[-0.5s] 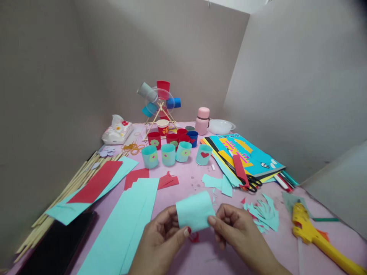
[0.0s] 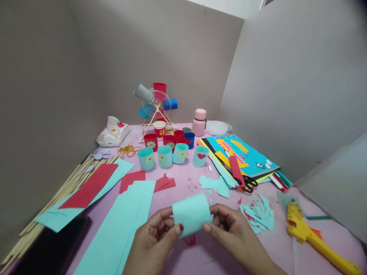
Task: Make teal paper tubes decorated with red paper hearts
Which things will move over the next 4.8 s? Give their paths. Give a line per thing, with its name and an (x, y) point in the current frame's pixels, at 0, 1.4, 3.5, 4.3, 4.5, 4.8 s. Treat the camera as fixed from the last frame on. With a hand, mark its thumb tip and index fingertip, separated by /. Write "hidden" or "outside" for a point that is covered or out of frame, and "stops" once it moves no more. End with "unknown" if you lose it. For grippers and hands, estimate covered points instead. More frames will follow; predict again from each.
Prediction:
teal paper tube with red heart: (192, 215) (194, 223) (201, 228) (197, 221) (197, 221) (198, 232)
left hand: (184, 223)/(181, 212) (191, 229)/(189, 218) (173, 222)/(182, 214) (172, 215)/(173, 202) (191, 243)/(183, 205) (176, 222)/(181, 209)
right hand: (202, 225)/(206, 227) (198, 230)/(190, 232) (201, 225)/(206, 218) (195, 231)/(200, 224) (194, 235)/(200, 221) (195, 231)/(201, 225)

